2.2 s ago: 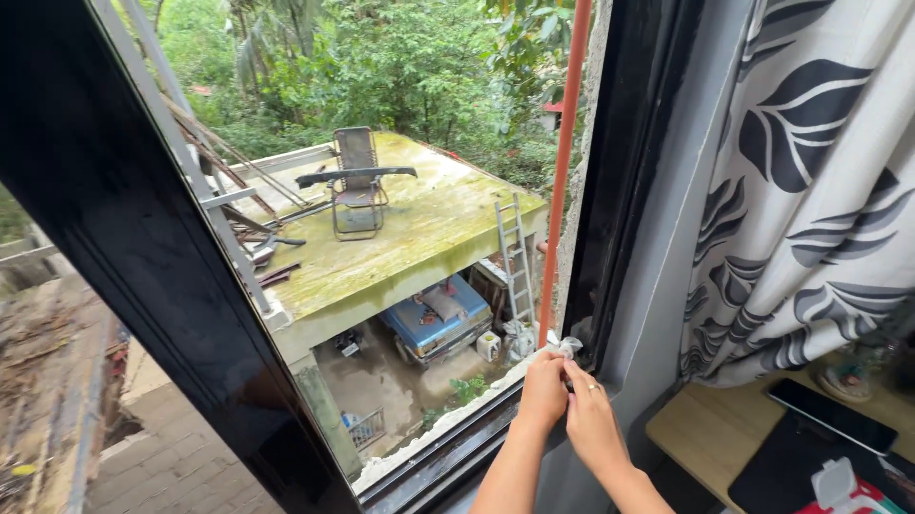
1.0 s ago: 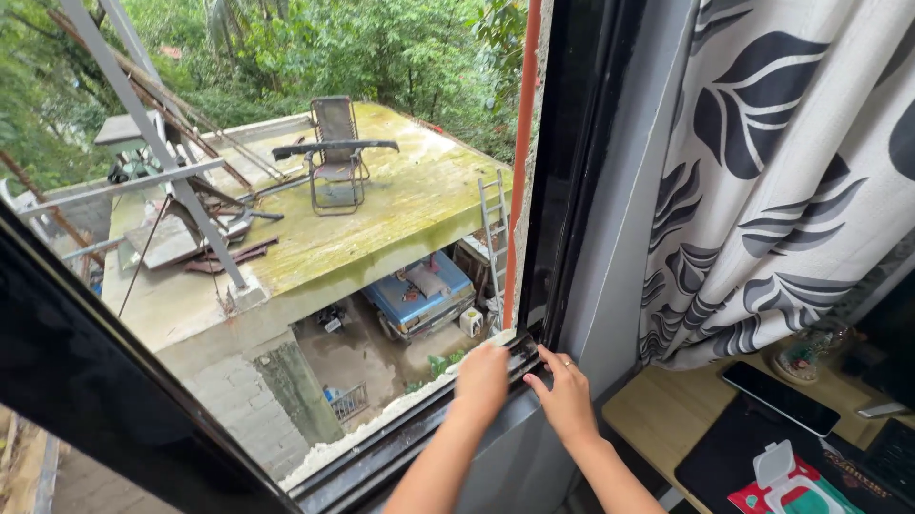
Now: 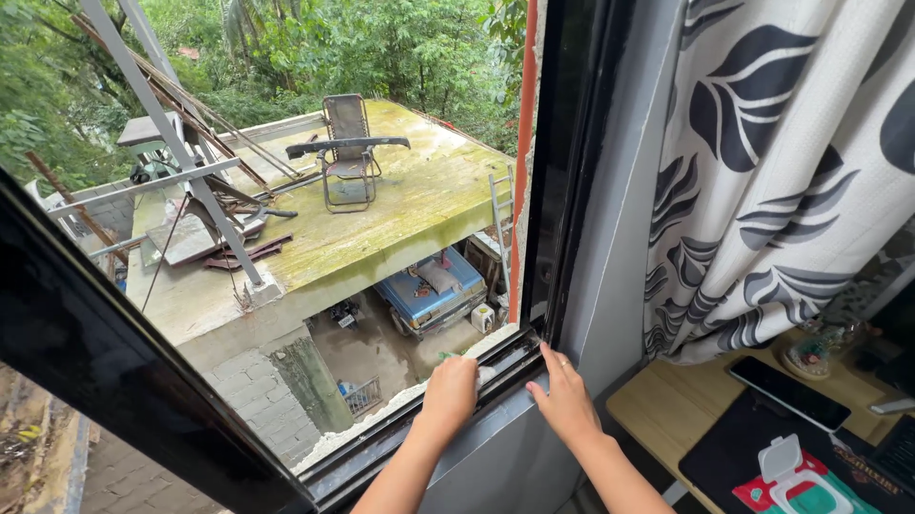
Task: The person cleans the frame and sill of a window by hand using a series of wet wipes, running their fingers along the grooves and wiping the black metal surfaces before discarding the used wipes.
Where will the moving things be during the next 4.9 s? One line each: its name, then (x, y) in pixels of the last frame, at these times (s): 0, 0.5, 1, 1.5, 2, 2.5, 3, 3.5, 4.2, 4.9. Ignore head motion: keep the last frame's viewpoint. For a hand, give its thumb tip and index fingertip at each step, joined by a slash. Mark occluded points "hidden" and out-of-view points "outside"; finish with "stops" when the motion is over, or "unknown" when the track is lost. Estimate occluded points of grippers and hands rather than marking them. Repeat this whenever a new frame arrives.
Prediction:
crumpled soiled wet wipe: (485, 374) (502, 364) (518, 354) (544, 347) (509, 365) (472, 384) (545, 344) (540, 335) (393, 448) hidden
left hand: (472, 375)/(476, 371) (537, 347)/(534, 341) (512, 369)/(502, 360) (535, 356)/(538, 349) (531, 359)/(527, 352) (462, 386)/(454, 377) (528, 352)/(530, 345) (522, 344)/(526, 332) (377, 442)/(378, 442) (504, 366)/(504, 365)
right hand: (529, 385)/(545, 343) (539, 379)/(546, 342) (544, 379)/(545, 345) (551, 378)/(549, 346) (559, 378)/(547, 347) (557, 389)/(545, 352) (556, 402)/(539, 360) (553, 401)/(540, 355) stops

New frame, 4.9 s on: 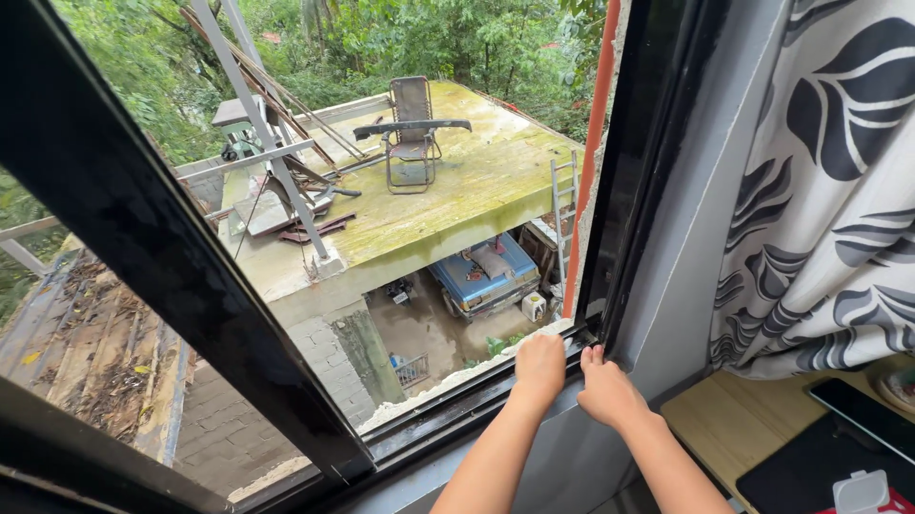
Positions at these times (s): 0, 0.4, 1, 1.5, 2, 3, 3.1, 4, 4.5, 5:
crumpled soiled wet wipe: hidden hidden hidden (420, 428) (553, 352) (583, 342) (587, 348) (449, 414) (475, 393) (456, 399)
left hand: (551, 353)/(551, 352) (586, 345)/(587, 332) (471, 397)/(473, 392) (410, 424)/(408, 424) (528, 356)/(532, 353) (572, 352)/(573, 346) (572, 355)/(576, 351) (424, 430)/(431, 432) (467, 404)/(462, 402) (439, 410)/(441, 404)
right hand: (595, 389)/(592, 346) (601, 393)/(595, 364) (598, 387)/(592, 342) (595, 388)/(588, 346) (592, 390)/(589, 344) (594, 398)/(590, 359) (592, 386)/(592, 346) (578, 380)/(590, 338) (543, 405)/(561, 359) (546, 401)/(562, 354)

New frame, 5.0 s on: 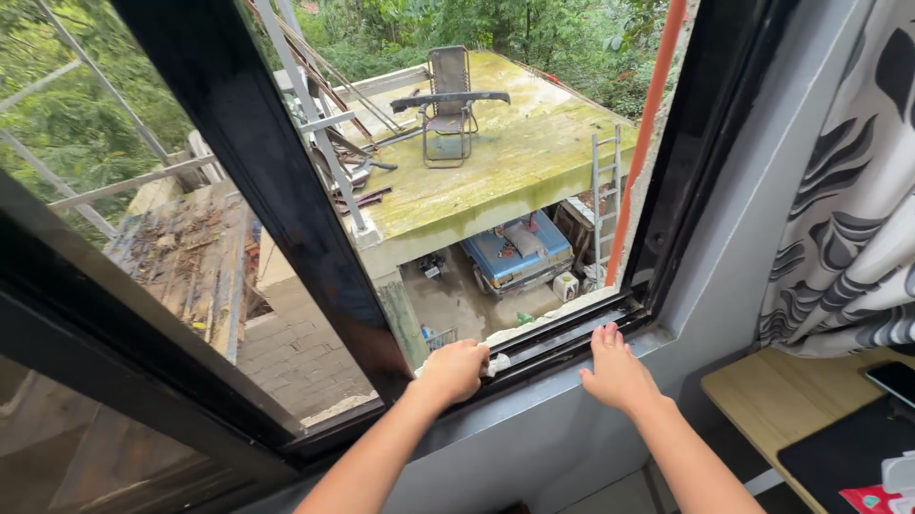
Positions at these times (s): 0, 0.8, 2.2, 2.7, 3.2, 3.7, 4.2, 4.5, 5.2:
crumpled soiled wet wipe: (495, 364) (454, 342) (392, 408) (449, 382) (444, 385) (438, 389) (433, 392) (436, 403) (534, 364)
black-framed sliding window panel: (293, 207) (264, 221) (161, 288) stops
left hand: (477, 374)/(480, 368) (445, 367)/(438, 350) (428, 397)/(428, 399) (455, 387)/(438, 385) (475, 376)/(479, 370) (455, 381)/(456, 376) (418, 398)/(419, 396) (420, 412)/(427, 403) (527, 373)/(520, 361)
right hand: (584, 372)/(602, 328) (464, 417)/(454, 368) (487, 387)/(490, 362) (482, 381)/(480, 358) (517, 372)/(511, 351) (498, 375)/(497, 355) (500, 374)/(503, 343) (500, 376)/(499, 344) (578, 365)/(572, 335)

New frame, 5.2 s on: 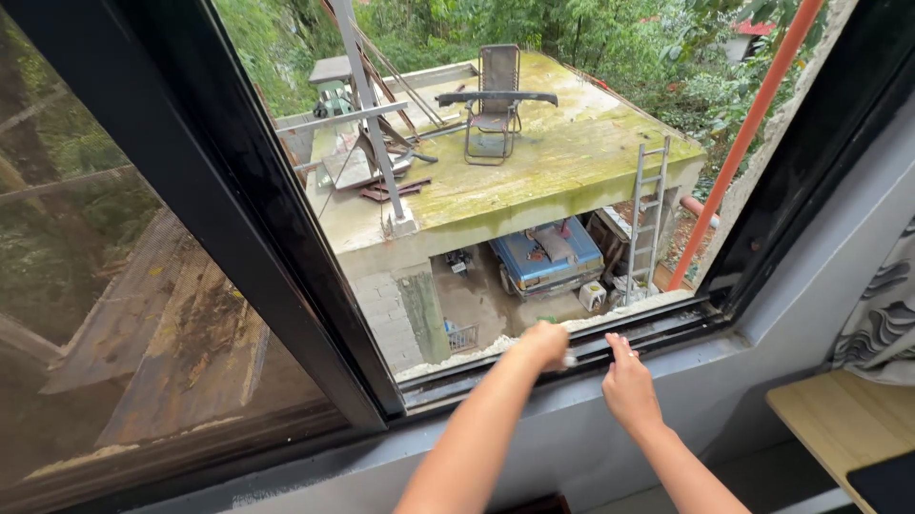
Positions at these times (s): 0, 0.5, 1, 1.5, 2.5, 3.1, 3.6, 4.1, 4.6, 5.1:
crumpled soiled wet wipe: (568, 358) (451, 390) (451, 373) (466, 387) hidden (435, 395) (466, 372) (496, 350) (603, 369) (798, 441)
left hand: (560, 366)/(553, 354) (437, 394)/(441, 382) (441, 380)/(442, 373) (440, 388)/(456, 381) (561, 372)/(565, 369) (422, 415)/(425, 407) (438, 395)/(435, 389) (484, 348)/(490, 346) (593, 363)/(592, 353) (783, 447)/(785, 424)
right hand: (615, 363)/(612, 333) (610, 364)/(604, 333) (606, 364)/(601, 333) (604, 364)/(601, 335) (611, 360)/(604, 339) (606, 364)/(599, 338) (600, 371)/(592, 338) (557, 369)/(551, 358) (618, 364)/(600, 361) (782, 438)/(779, 421)

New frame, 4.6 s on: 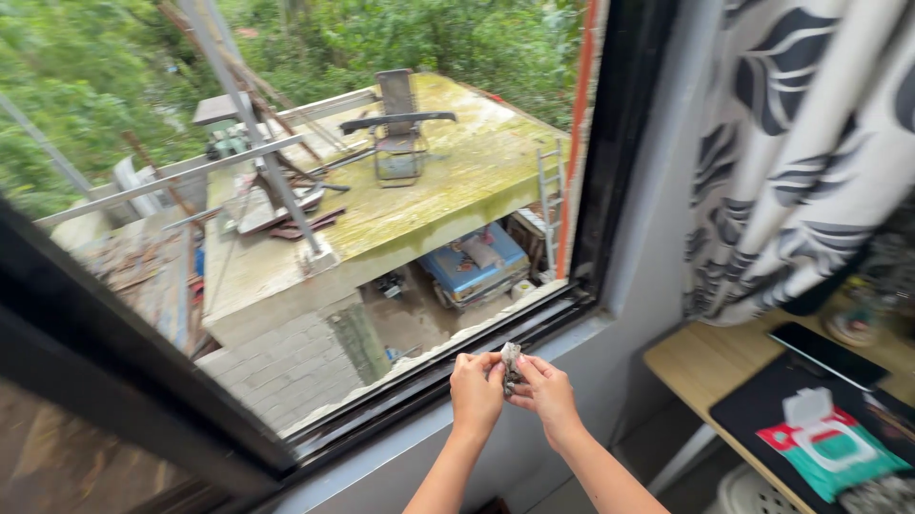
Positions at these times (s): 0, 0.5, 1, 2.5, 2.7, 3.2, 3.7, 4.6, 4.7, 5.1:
crumpled soiled wet wipe: (510, 366) (672, 389) (859, 462) hidden hidden hidden hidden hidden hidden hidden
fresh white wet wipe: hidden hidden hidden hidden hidden (846, 436) (831, 409) (712, 386) (686, 379) (588, 371)
left hand: (500, 362)/(498, 354) (661, 398)/(661, 377) (836, 462)/(838, 437) (808, 434)/(815, 430) (816, 442)/(818, 439) (818, 452)/(824, 448) (817, 394)/(816, 385) (693, 355)/(691, 359) (670, 353)/(665, 357) (576, 353)/(589, 359)
right hand: (522, 358)/(509, 359) (659, 390)/(658, 376) (848, 464)/(834, 454) (825, 461)/(826, 446) (847, 434)/(853, 437) (857, 435)/(857, 440) (849, 438)/(855, 436) (742, 370)/(735, 375) (717, 359)/(707, 361) (608, 335)/(609, 342)

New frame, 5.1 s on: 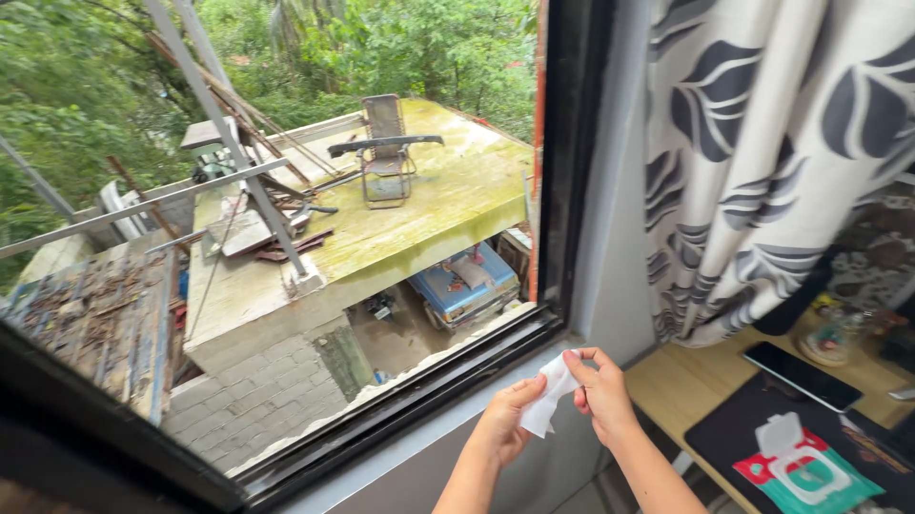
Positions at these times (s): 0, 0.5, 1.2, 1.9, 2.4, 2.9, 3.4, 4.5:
fresh white wet wipe: (549, 393) (422, 403) (374, 411) (360, 441) (375, 428) (389, 416) (404, 403) (437, 407)
left hand: (536, 374)/(549, 380) (394, 403)/(399, 402) (354, 399)/(364, 397) (353, 445)/(354, 443) (426, 397)/(426, 401) (352, 442)/(354, 443) (397, 408)/(397, 407) (420, 417)/(424, 407)
right hand: (570, 355)/(571, 362) (441, 357)/(436, 362) (381, 371)/(380, 380) (363, 446)/(361, 438) (435, 396)/(433, 396) (370, 437)/(366, 438) (421, 410)/(412, 407) (464, 401)/(454, 384)

